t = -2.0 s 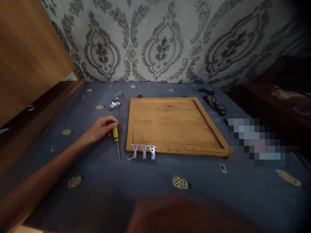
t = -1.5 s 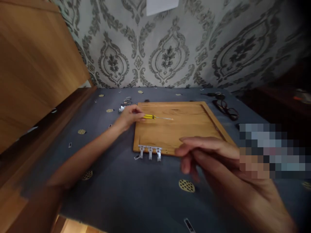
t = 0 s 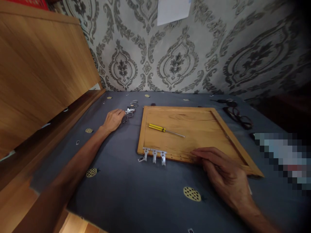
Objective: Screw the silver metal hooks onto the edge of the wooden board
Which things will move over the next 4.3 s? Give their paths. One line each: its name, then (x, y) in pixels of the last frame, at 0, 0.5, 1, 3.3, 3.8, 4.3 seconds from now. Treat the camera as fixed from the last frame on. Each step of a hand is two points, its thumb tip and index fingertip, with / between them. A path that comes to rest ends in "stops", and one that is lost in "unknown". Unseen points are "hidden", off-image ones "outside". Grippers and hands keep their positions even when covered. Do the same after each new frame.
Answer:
silver metal hook: (124, 113) (132, 111) (178, 158) (200, 173) (198, 175) (193, 169)
left hand: (127, 118)/(126, 113) (133, 111)/(131, 109) (172, 153)/(172, 156) unknown
right hand: (202, 157)/(193, 156) (201, 158)/(189, 154) (193, 172)/(185, 165) (203, 187)/(195, 193) (199, 189)/(194, 195) (195, 182)/(188, 189)

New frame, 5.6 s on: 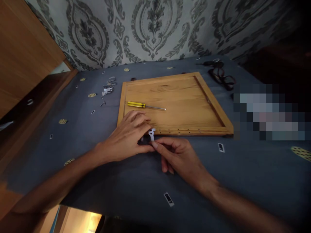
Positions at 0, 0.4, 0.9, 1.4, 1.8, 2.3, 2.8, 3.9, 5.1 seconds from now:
right hand: (150, 143)/(152, 154) (151, 142)/(153, 153) (154, 144)/(149, 143) (158, 148)/(152, 146) (159, 149)/(150, 146) (165, 143)/(153, 136) (164, 143)/(153, 136) (166, 143)/(154, 136) (167, 142)/(154, 136)

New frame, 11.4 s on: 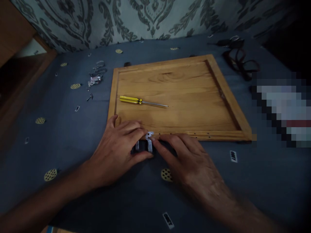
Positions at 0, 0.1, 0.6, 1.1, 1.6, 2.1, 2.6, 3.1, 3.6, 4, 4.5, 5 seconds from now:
left hand: (151, 153)/(148, 136) (151, 153)/(148, 136) (152, 152)/(148, 136) (152, 152)/(149, 135) (152, 152)/(150, 135) (152, 153)/(149, 135) (152, 152)/(150, 136) (146, 151)/(148, 127) (126, 124)/(137, 122) (109, 110)/(119, 106) (81, 98)/(80, 93) (90, 101)/(87, 96)

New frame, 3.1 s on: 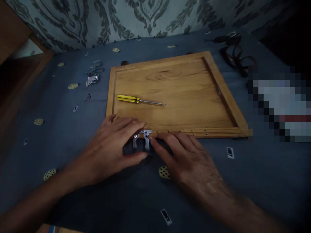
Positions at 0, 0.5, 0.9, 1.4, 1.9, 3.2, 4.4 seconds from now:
small metal screw: hidden hidden hidden hidden (83, 99) (147, 131) (148, 132)
left hand: (143, 149)/(145, 126) (123, 123)/(134, 121) (105, 109)/(116, 105) (79, 98)/(77, 94) (88, 101)/(85, 96) (144, 130)/(147, 132) (148, 132)/(147, 134)

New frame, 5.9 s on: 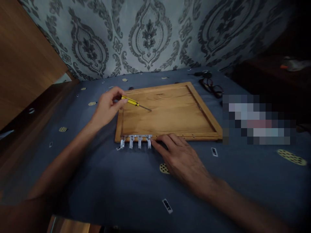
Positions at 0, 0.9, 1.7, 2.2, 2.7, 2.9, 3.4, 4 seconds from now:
yellow-handled screwdriver: (137, 104) (143, 122) (144, 124) (145, 124) (145, 123) (146, 122) (146, 122) (148, 121)
left hand: (129, 101)/(127, 99) (142, 110)/(147, 108) (145, 115)/(149, 111) (148, 118)/(152, 110) (149, 115)/(153, 106) (148, 115)/(150, 104) (148, 115)/(151, 106) (151, 111)/(154, 105)

